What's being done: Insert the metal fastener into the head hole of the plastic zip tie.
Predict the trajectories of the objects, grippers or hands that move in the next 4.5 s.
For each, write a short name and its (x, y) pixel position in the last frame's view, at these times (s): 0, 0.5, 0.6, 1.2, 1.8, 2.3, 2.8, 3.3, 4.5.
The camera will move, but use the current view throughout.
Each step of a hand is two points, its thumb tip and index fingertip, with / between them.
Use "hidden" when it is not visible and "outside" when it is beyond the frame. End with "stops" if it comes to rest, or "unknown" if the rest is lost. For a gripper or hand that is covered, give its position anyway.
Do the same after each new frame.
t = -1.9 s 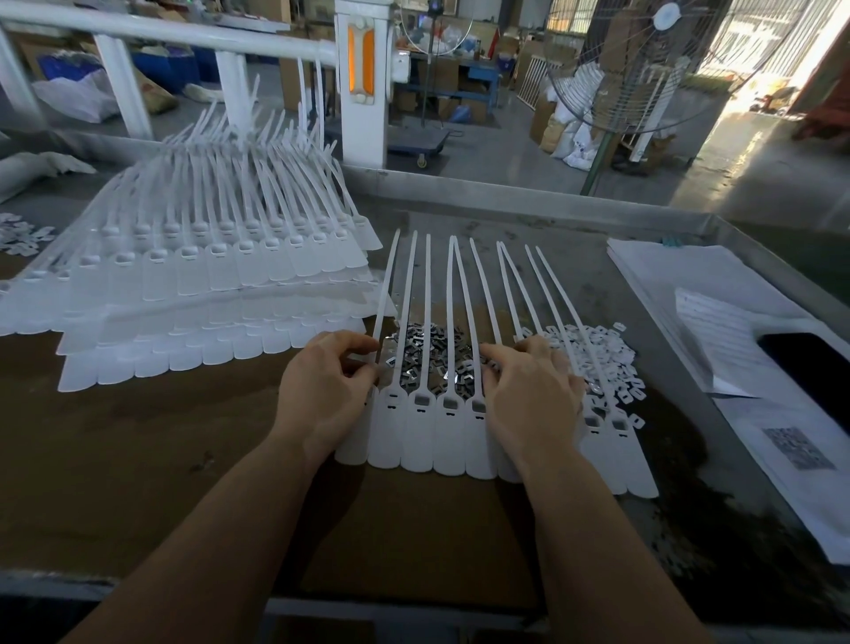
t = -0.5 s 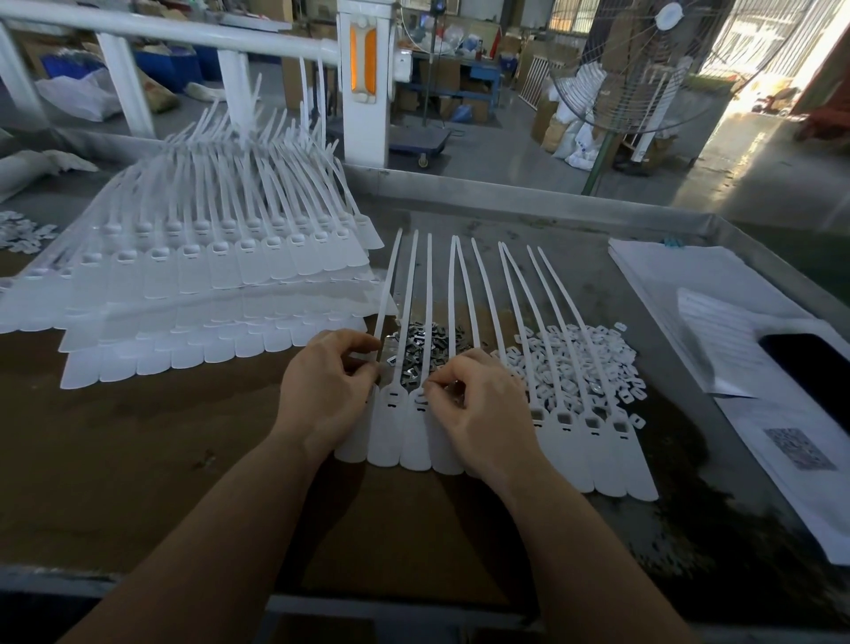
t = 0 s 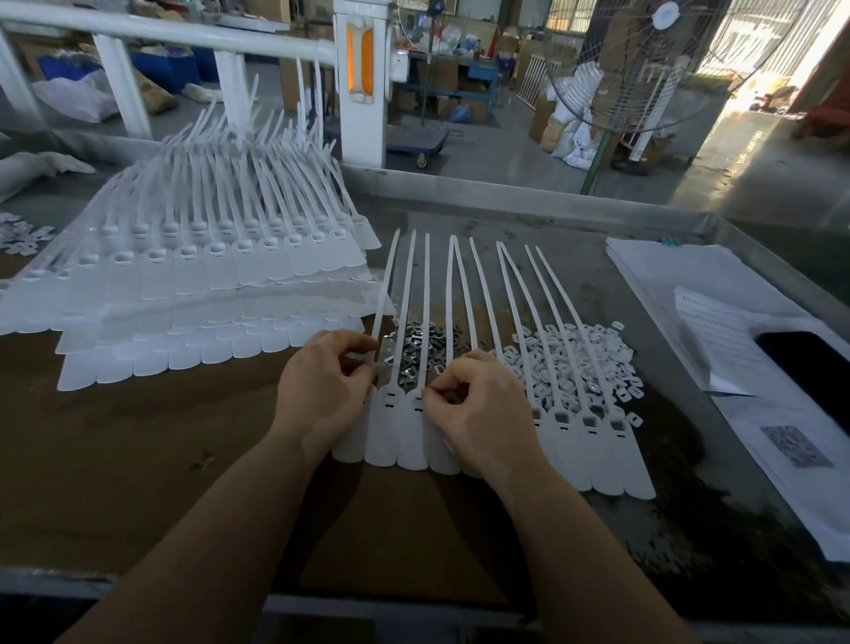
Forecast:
small white fastener insert: hidden (442, 366) (438, 366) (423, 384) (421, 390) (418, 394) (417, 392) (420, 396) (422, 398)
right hand: (421, 387)/(426, 393) (442, 368)/(445, 375) (438, 370)/(441, 373) (427, 379)/(416, 374) (420, 385)/(416, 381) (422, 383)/(414, 383) (421, 382)/(412, 379) (427, 387)/(417, 387) (497, 363)/(483, 360)

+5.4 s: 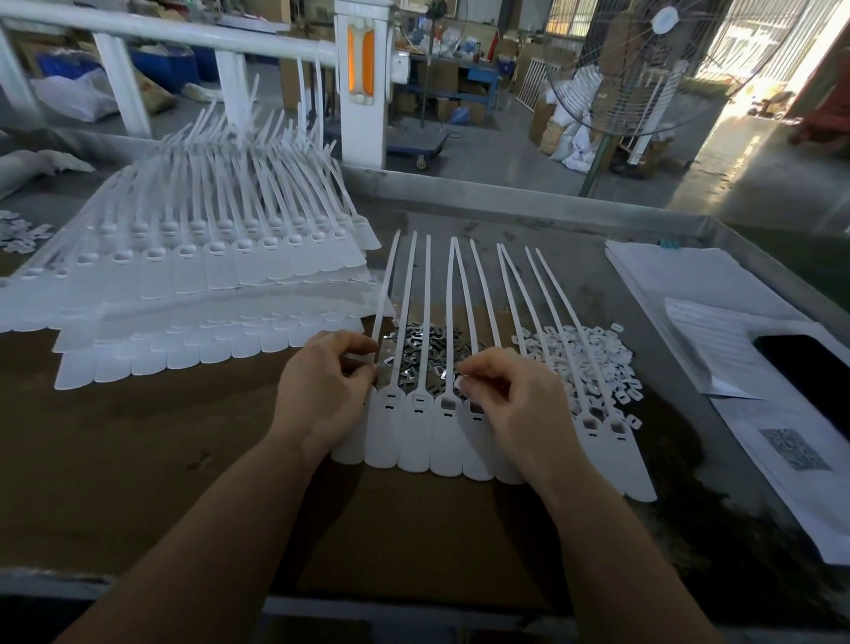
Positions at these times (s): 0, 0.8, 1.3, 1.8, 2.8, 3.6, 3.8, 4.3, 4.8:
small white fastener insert: (460, 382) (447, 393) (447, 401) stops
small white fastener insert: hidden hidden hidden hidden (468, 357) (474, 398) stops
right hand: (462, 376)/(454, 367) (449, 390)/(444, 393) (461, 404)/(451, 412) (463, 402)/(448, 407) (471, 341)/(467, 339) (474, 388)/(473, 389) (474, 389)/(473, 390) (470, 393)/(471, 388) (467, 397)/(471, 384)

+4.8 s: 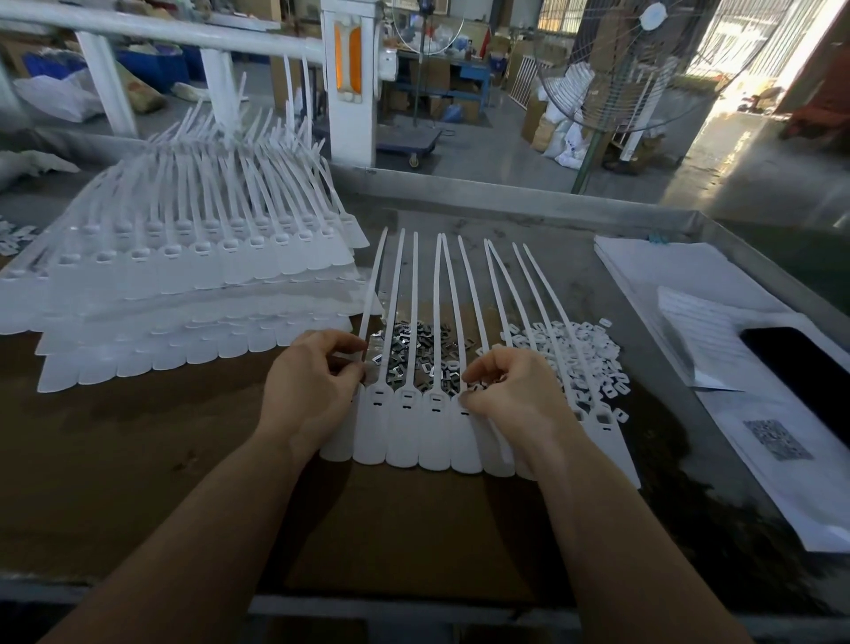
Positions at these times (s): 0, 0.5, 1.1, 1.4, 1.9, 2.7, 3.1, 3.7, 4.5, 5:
small white fastener insert: hidden hidden hidden hidden (502, 351) (495, 382) (499, 374) (496, 382) (508, 377) (505, 375)
right hand: (457, 394)/(461, 380) (496, 368)/(481, 354) (482, 357)/(473, 355) (483, 347)/(475, 342) (511, 346)/(495, 333) (496, 382)/(486, 373) (502, 375)/(489, 359) (502, 378)/(490, 369) (512, 368)/(502, 366) (511, 375)/(497, 354)

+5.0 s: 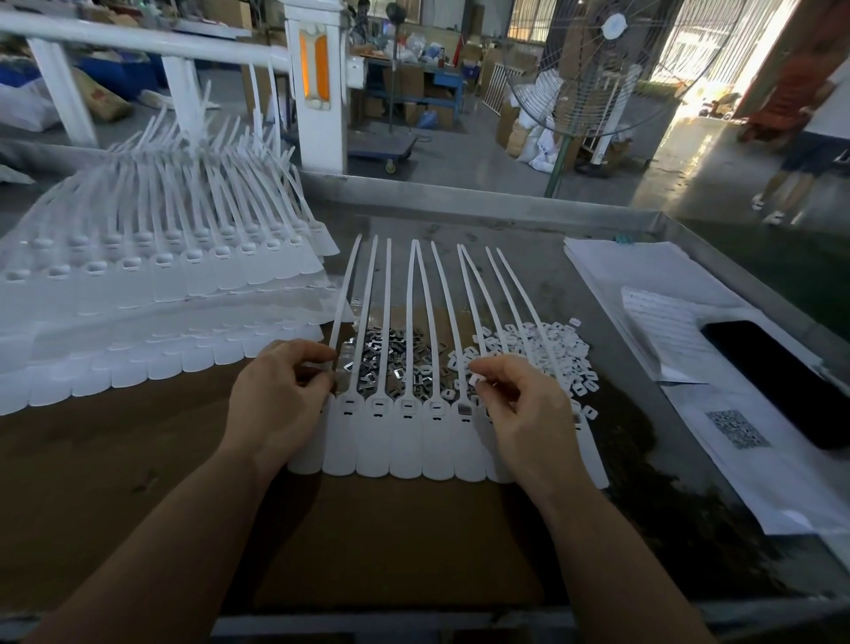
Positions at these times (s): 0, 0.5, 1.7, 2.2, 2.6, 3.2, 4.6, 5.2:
small white fastener insert: (474, 378) (472, 382) (462, 405) (458, 402) (467, 389) (466, 389) (457, 405) (460, 407)
right hand: (480, 379)/(466, 358) (475, 380)/(460, 366) (463, 394)/(464, 400) (455, 401)/(455, 401) (474, 379)/(450, 373) (475, 383)/(459, 379) (456, 401)/(451, 399) (486, 402)/(456, 407)

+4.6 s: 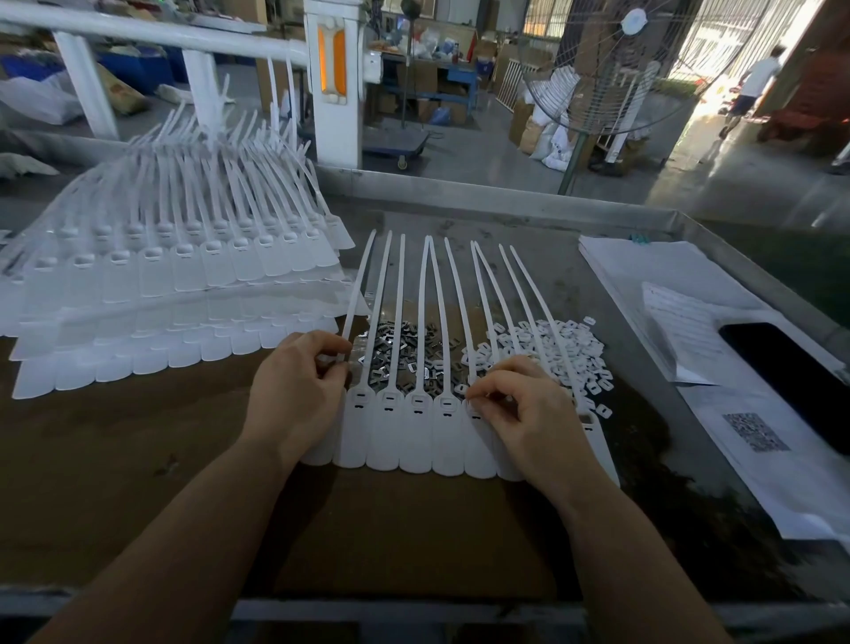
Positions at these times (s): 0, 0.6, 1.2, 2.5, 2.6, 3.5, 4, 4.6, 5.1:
small white fastener insert: hidden hidden hidden hidden hidden hidden (508, 367) (509, 378) (502, 399)
right hand: (471, 396)/(465, 394) (501, 397)/(471, 402) (510, 392)/(477, 395) (514, 373)/(516, 372) (513, 374)/(514, 371) (519, 364)/(509, 344) (509, 362)/(508, 360) (509, 375)/(504, 370) (503, 392)/(504, 399)

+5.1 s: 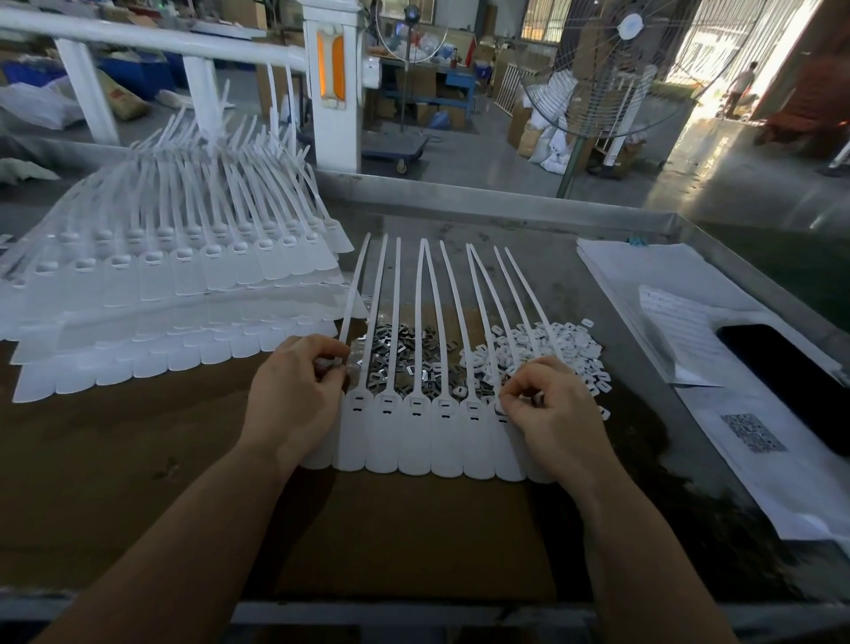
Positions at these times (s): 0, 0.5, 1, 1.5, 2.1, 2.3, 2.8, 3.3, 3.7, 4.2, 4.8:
small white fastener insert: hidden hidden hidden hidden hidden (506, 357) (529, 386) (530, 404) stops
right hand: (502, 394)/(502, 401) (491, 400)/(493, 401) (487, 405)/(492, 378) (514, 373)/(504, 362) (501, 346)/(499, 344) (506, 346)/(504, 348) (527, 382)/(524, 379) (526, 396)/(526, 402) (520, 404)/(521, 398) (519, 400)/(521, 391) (530, 358)/(517, 351)

